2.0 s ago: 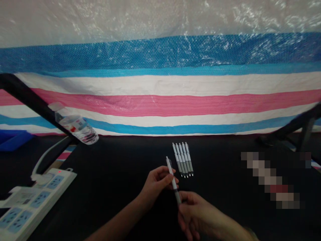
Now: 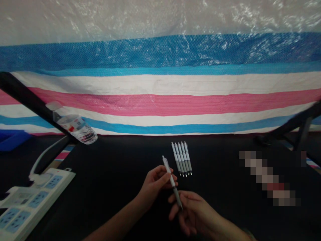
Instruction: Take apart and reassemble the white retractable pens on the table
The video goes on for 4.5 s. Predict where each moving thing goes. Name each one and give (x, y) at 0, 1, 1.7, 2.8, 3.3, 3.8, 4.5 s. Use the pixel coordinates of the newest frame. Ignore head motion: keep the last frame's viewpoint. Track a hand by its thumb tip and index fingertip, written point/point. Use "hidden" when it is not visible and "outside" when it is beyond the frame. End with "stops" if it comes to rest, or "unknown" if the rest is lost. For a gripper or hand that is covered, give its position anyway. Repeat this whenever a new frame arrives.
white retractable pen with gray grip: (173, 182) (171, 178) (171, 179) (169, 182) (168, 181) (168, 177) (170, 161)
left hand: (172, 173)/(172, 172) (171, 172)/(171, 170) (171, 174)/(172, 172) (171, 171)/(164, 157) (169, 170)/(162, 156) (169, 167)/(162, 154) (172, 155)/(171, 142)
right hand: (179, 191)/(171, 200) (179, 191)/(175, 204) (178, 195)/(177, 212) (179, 187)/(176, 196) (178, 187)/(176, 197) (177, 189)/(176, 196) (182, 178)/(175, 175)

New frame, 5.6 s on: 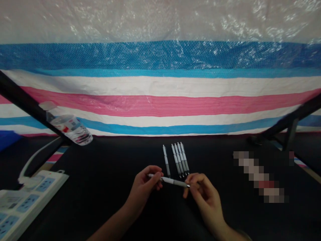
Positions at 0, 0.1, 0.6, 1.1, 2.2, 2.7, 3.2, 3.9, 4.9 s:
white retractable pen with gray grip: (170, 181) (166, 180) (166, 183) (166, 183) (166, 186) (166, 185) (162, 183) (160, 181) (168, 187)
left hand: (162, 172)/(161, 170) (159, 169)/(156, 165) (164, 172)/(166, 173) (163, 169)/(165, 171) (161, 167)/(163, 168) (161, 168)/(163, 168) (155, 162)/(157, 162) (149, 158)/(151, 158) (164, 173)/(164, 173)
right hand: (191, 184)/(191, 186) (184, 190)/(185, 189) (175, 195)/(169, 210) (175, 196)/(166, 202) (173, 194)/(169, 202) (172, 204)/(171, 205) (171, 209)/(174, 209) (171, 211)/(175, 209) (174, 198)/(172, 210)

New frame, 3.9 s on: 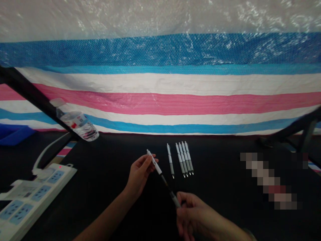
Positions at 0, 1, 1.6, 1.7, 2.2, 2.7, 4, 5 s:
white retractable pen with gray grip: (164, 179) (172, 186) (168, 178) (168, 178) (168, 178) (168, 179) (164, 181) (166, 161)
left hand: (153, 156)/(155, 156) (168, 172)/(168, 171) (163, 166)/(163, 165) (163, 166)/(164, 165) (164, 167)/(164, 165) (164, 168)/(164, 168) (164, 164)/(159, 155) (167, 160)/(166, 149)
right hand: (175, 210)/(178, 208) (178, 197)/(176, 209) (180, 186)/(174, 201) (178, 192)/(176, 199) (180, 186)/(176, 202) (179, 189)/(181, 205) (178, 188)/(174, 194) (182, 180)/(177, 179)

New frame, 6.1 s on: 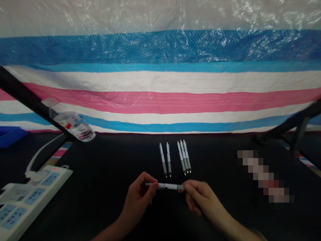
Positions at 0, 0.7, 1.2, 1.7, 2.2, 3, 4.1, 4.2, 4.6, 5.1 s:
white retractable pen with gray grip: (168, 186) (173, 192) (171, 186) (171, 185) (171, 182) (172, 184) (170, 188) stops
left hand: (161, 182)/(156, 187) (163, 191)/(160, 191) (160, 187)/(157, 188) (158, 186)/(156, 187) (153, 182)/(152, 185) (155, 183)/(153, 185) (158, 186)/(154, 187) (158, 185)/(155, 187) (159, 187)/(155, 189) (157, 184)/(154, 187)
right hand: (183, 182)/(180, 196) (188, 185)/(189, 191) (192, 180)/(190, 201) (190, 183)/(190, 194) (193, 184)/(193, 185) (196, 187)/(194, 187) (190, 191)/(185, 190) (190, 192)/(186, 191) (191, 191)/(188, 199) (189, 187)/(188, 191)

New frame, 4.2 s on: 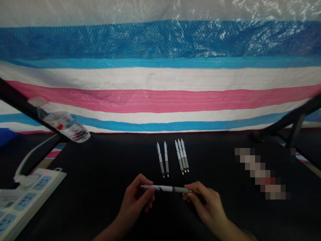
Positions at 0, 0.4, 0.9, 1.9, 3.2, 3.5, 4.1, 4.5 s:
white retractable pen with gray grip: (167, 189) (167, 190) (167, 187) (166, 191) (160, 178) (159, 177) (158, 171) (158, 160)
left hand: (155, 186)/(152, 188) (155, 189)/(152, 189) (154, 185)/(151, 188) (153, 185)/(151, 186) (160, 165)/(155, 153) (159, 164)/(154, 152) (158, 157)/(153, 149) (160, 149)/(158, 141)
right hand: (188, 192)/(184, 191) (189, 191)/(186, 200) (187, 187)/(185, 191) (182, 201)/(182, 207) (176, 198)/(168, 196) (175, 196)/(169, 196) (175, 194)/(169, 196) (183, 181)/(172, 174)

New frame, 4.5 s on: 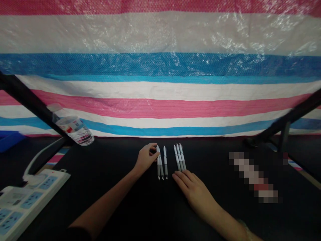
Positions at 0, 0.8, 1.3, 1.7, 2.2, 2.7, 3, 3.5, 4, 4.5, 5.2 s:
white retractable pen with gray grip: (178, 159) (186, 183) (170, 192) (170, 189) (168, 189) (167, 188) (167, 188) (166, 187) (170, 185) (170, 183) (167, 190)
left hand: (160, 153)/(158, 145) (159, 192)/(159, 172) (162, 192)/(158, 197) (162, 191)/(158, 189) (157, 189)/(155, 191) (157, 189)/(155, 191) (156, 188)/(155, 191) (154, 186)/(152, 190) (150, 183)/(149, 187) (149, 182)/(148, 186) (158, 188)/(153, 192)
right hand: (181, 183)/(171, 177) (198, 187)/(198, 187) (183, 189)/(180, 193) (184, 189)/(180, 188) (185, 186)/(186, 199) (188, 183)/(188, 202) (186, 183)/(188, 199) (183, 189)/(185, 193) (196, 185)/(197, 188) (197, 184)/(199, 187) (184, 193)/(183, 193)

